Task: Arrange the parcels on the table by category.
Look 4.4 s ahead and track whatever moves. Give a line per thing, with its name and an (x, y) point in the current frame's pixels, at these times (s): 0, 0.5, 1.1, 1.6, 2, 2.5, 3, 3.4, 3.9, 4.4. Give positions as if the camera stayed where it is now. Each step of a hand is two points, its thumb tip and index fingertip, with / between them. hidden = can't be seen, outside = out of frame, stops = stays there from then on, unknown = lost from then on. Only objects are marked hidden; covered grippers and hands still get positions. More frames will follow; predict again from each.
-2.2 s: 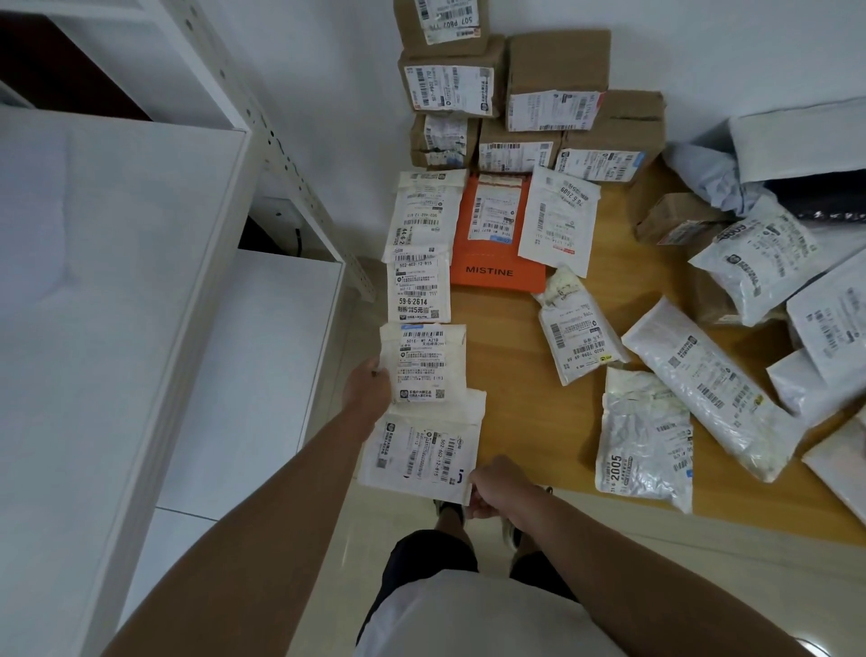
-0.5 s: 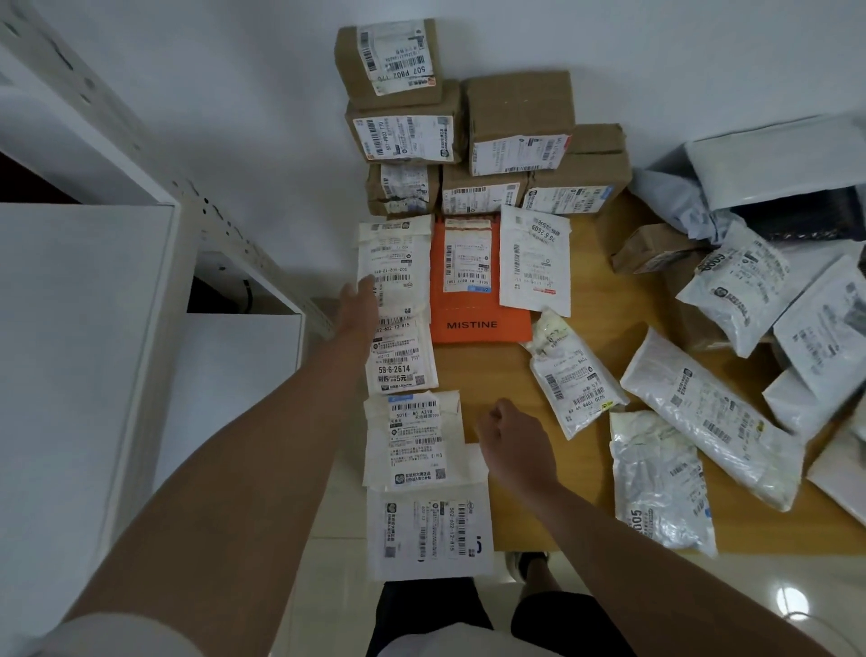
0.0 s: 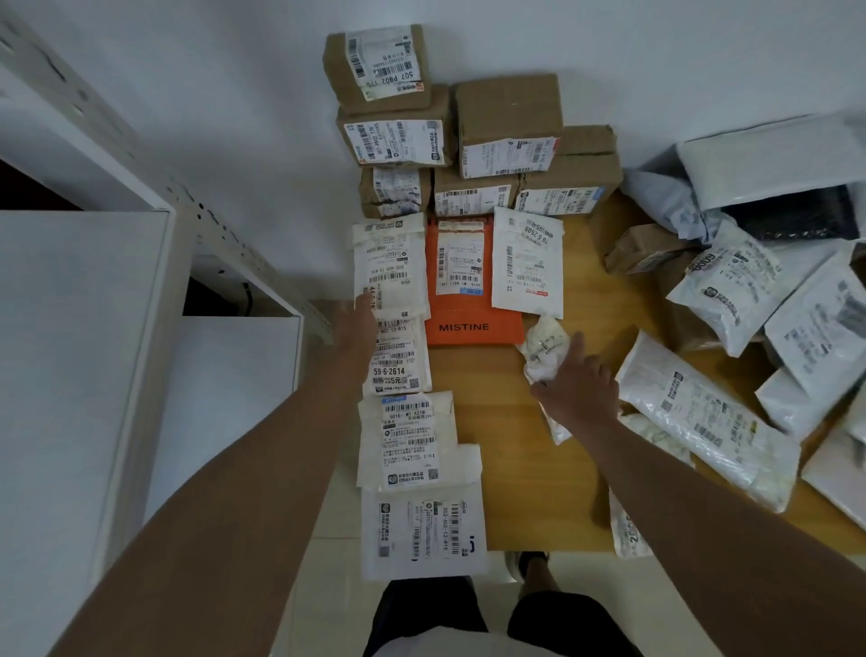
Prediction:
small white mailer with yellowish end: (552, 368) (490, 353) (481, 356) (487, 357) (486, 354) (468, 346) (456, 356) (466, 363) stops
shiny white mailer marked 2005: (641, 488) (641, 488) (641, 488) (641, 488) (641, 488) (641, 488) (641, 488) (641, 488) (761, 547) (645, 492)
long white padded mailer: (708, 419) (708, 419) (708, 419) (708, 419) (708, 419) (708, 419) (708, 419) (708, 419) (699, 424) (675, 416)
left hand: (368, 293)/(368, 305) (370, 311)/(391, 317) (356, 306)/(341, 319) (381, 321)/(379, 325) (383, 320)/(392, 337) (371, 329)/(380, 338) (366, 327)/(369, 338) (477, 335)/(453, 308) (694, 494)/(631, 433) (615, 539)/(615, 495)
right hand: (530, 384)/(581, 335) (488, 380)/(486, 329) (503, 374)/(522, 312) (614, 477)/(648, 410) (499, 387)/(500, 320) (485, 372)/(485, 332) (474, 376)/(475, 319) (614, 417)/(635, 383) (680, 457)/(699, 402) (646, 425)/(683, 392)

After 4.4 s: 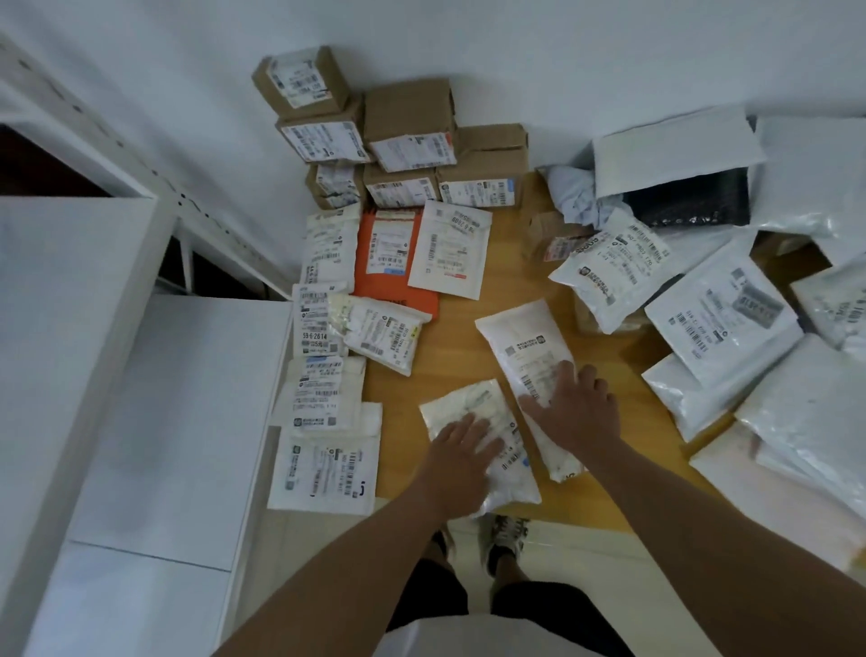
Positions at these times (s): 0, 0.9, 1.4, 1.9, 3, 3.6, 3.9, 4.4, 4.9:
flat white envelope with barcode label: (326, 467) (326, 467) (315, 487) (336, 474) (318, 472) (303, 477) (303, 480) (294, 466) (294, 466)
shiny white mailer marked 2005: (482, 444) (421, 448) (422, 443) (430, 439) (418, 442) (379, 426) (376, 427) (372, 413) (372, 413)
long white padded mailer: (541, 386) (509, 360) (509, 364) (509, 364) (509, 364) (509, 364) (509, 364) (485, 369) (438, 366)
left hand: (478, 496)/(491, 460) (441, 473)/(439, 435) (268, 450)/(236, 432) (265, 478)/(274, 483) (390, 451)/(382, 460) (346, 436)/(337, 445) (342, 432)/(327, 427) (426, 374)/(421, 361) (426, 360)/(416, 336)
right hand: (517, 395)/(567, 369) (477, 436)/(499, 412) (418, 499)/(435, 431) (437, 502)/(428, 434) (399, 478)/(430, 399) (373, 445)/(386, 388) (383, 427)/(405, 385) (467, 392)/(505, 347) (422, 376)/(450, 347)

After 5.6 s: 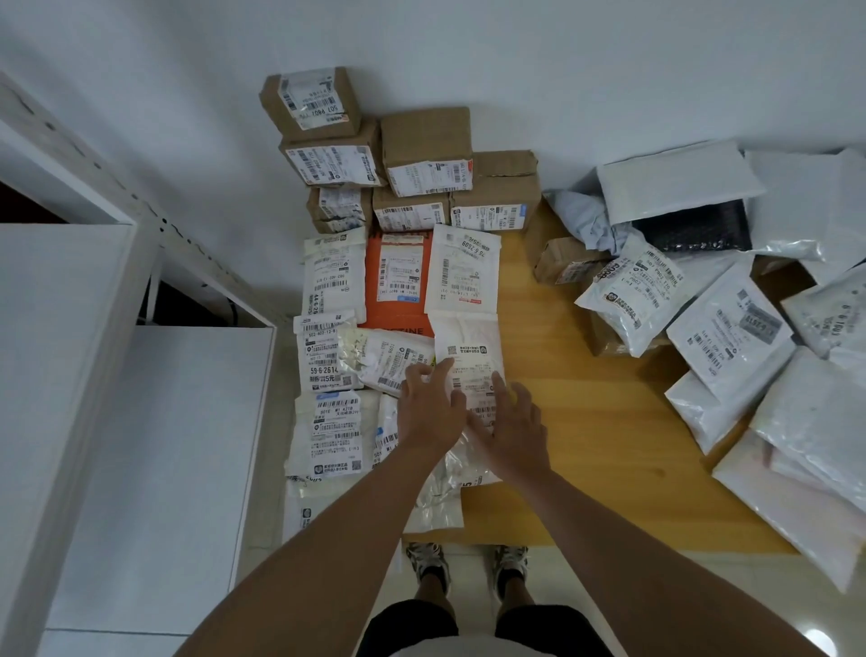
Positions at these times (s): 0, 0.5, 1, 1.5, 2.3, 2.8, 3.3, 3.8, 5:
plain off-white padded envelope: (678, 180) (678, 180) (678, 180) (667, 182) (670, 214) stops
pale pink padded mailer: (788, 504) (788, 504) (788, 504) (788, 504) (788, 504) (809, 511) (713, 486) (671, 490) (627, 486)
white mailer marked 3004: (815, 423) (815, 423) (815, 423) (815, 423) (815, 423) (843, 428) (821, 445) (811, 460) (816, 454)
white mailer with grey barcode sticker: (729, 332) (729, 332) (729, 332) (729, 332) (817, 302) outside stops
left hand: (455, 388)/(446, 356) (481, 354)/(473, 319) (636, 259)/(604, 221) (645, 186)/(591, 202) (769, 373)/(773, 338) (816, 527)/(777, 441) (705, 528)/(685, 503) (712, 567)/(669, 485) (624, 520)/(578, 517)
right hand: (465, 409)/(497, 373) (541, 373)/(568, 339) (685, 255)/(726, 211) (675, 205)/(735, 174) (811, 373)/(851, 356) (813, 464)/(857, 415) (778, 506)/(818, 437) (787, 506)/(790, 446) (793, 506)/(818, 447)

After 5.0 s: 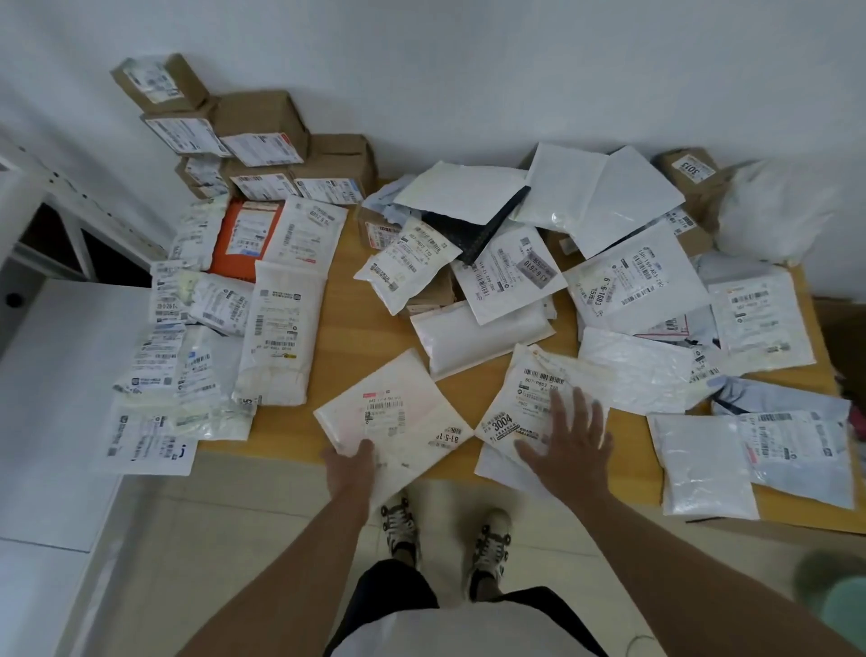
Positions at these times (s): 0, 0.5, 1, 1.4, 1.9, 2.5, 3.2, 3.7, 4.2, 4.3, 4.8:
plain off-white padded envelope: (463, 191) (463, 191) (463, 191) (463, 191) (463, 191) (463, 191) (443, 199) (498, 260) (548, 299) (557, 298) (565, 268)
black bubble mailer: (475, 232) (475, 232) (475, 232) (475, 232) (475, 232) (475, 232) (435, 248) (461, 294) (489, 285) (486, 275) (447, 169)
pale pink padded mailer: (392, 424) (380, 410) (371, 406) stops
white mailer with grey barcode sticker: (509, 272) (509, 272) (484, 256) (499, 273) (571, 300) (645, 361) stops
narrow white plastic mailer: (480, 335) (480, 335) (480, 335) (462, 332) (488, 353) (480, 369) stops
small cardboard box with red-marked label: (379, 232) (379, 232) (379, 232) (379, 232) (379, 232) (379, 232) (379, 232) (379, 232) (364, 228) (357, 225) (362, 220)
crumpled grey plastic parcel: (388, 199) (388, 199) (388, 199) (388, 199) (388, 199) (388, 199) (417, 210) (441, 220) (435, 257) (435, 257) (438, 246)
left hand: (370, 445)/(343, 445) (404, 457)/(399, 410) (411, 310)/(388, 318) (441, 340)/(432, 330) (455, 409)/(462, 388) (435, 323)/(413, 295) (394, 193)/(372, 198) (438, 265)/(440, 229) (409, 268)/(410, 262) (409, 272)/(410, 263) (376, 243)/(369, 223)
right hand: (516, 446)/(557, 401) (490, 417)/(548, 401) (486, 282)/(554, 272) (518, 304)/(568, 296) (594, 323)/(640, 308) (520, 322)/(544, 301) (452, 208)/(485, 224) (536, 285)/(590, 282) (490, 302)/(526, 276) (496, 292)/(530, 271) (403, 272)/(410, 263)

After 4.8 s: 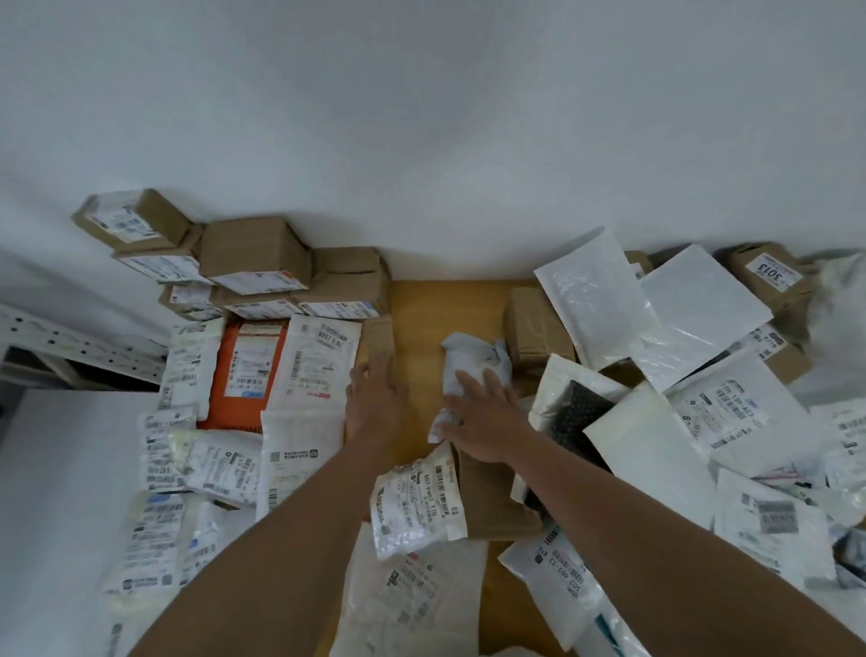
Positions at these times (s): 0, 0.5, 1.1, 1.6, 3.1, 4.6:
small cardboard box with red-marked label: (377, 350) (406, 335) (353, 275) (247, 226) (192, 222) (209, 221)
small taped cardboard box: (537, 329) (537, 329) (537, 329) (537, 329) (537, 329) (469, 302)
crumpled grey plastic parcel: (471, 377) (459, 392) stops
left hand: (397, 381)/(386, 353) (403, 377)/(396, 348) (335, 304)/(312, 279) (215, 250)/(199, 236) (196, 245)/(170, 234) (444, 300)/(442, 281)
right hand: (436, 422)/(439, 397) (434, 311)/(459, 308) (386, 269)/(389, 272) (282, 231)/(296, 221) (242, 263)/(238, 241) (489, 302)/(512, 278)

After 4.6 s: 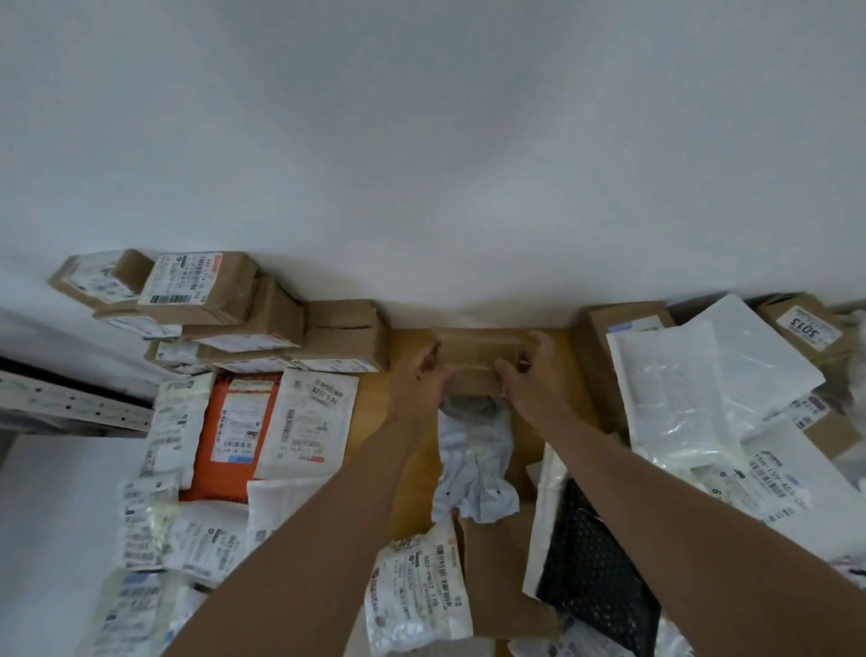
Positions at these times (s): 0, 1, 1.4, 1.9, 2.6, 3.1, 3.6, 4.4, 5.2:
small taped cardboard box: (476, 362) (467, 382) (456, 349) (440, 360) (425, 344) (425, 344) (428, 343) (425, 350) (353, 311)
cardboard box with blue-marked label: (620, 345) (617, 337) (561, 352) (534, 365) (529, 345) (540, 357) (532, 348) (511, 341) (433, 342)
left hand: (449, 363)/(446, 341) (439, 368)/(424, 384) (468, 406)/(454, 357) (444, 402)/(434, 356) (499, 376)/(486, 347) (502, 373)/(475, 347) (454, 385)/(441, 332) (470, 372)/(423, 305) (382, 342)/(341, 265)
right hand: (499, 363)/(523, 334) (578, 363)/(619, 327) (546, 393)/(591, 329) (546, 390)/(530, 319) (550, 357)/(576, 345) (555, 385)/(594, 327) (567, 381)/(580, 324) (526, 372)/(525, 334) (457, 369)/(462, 320)

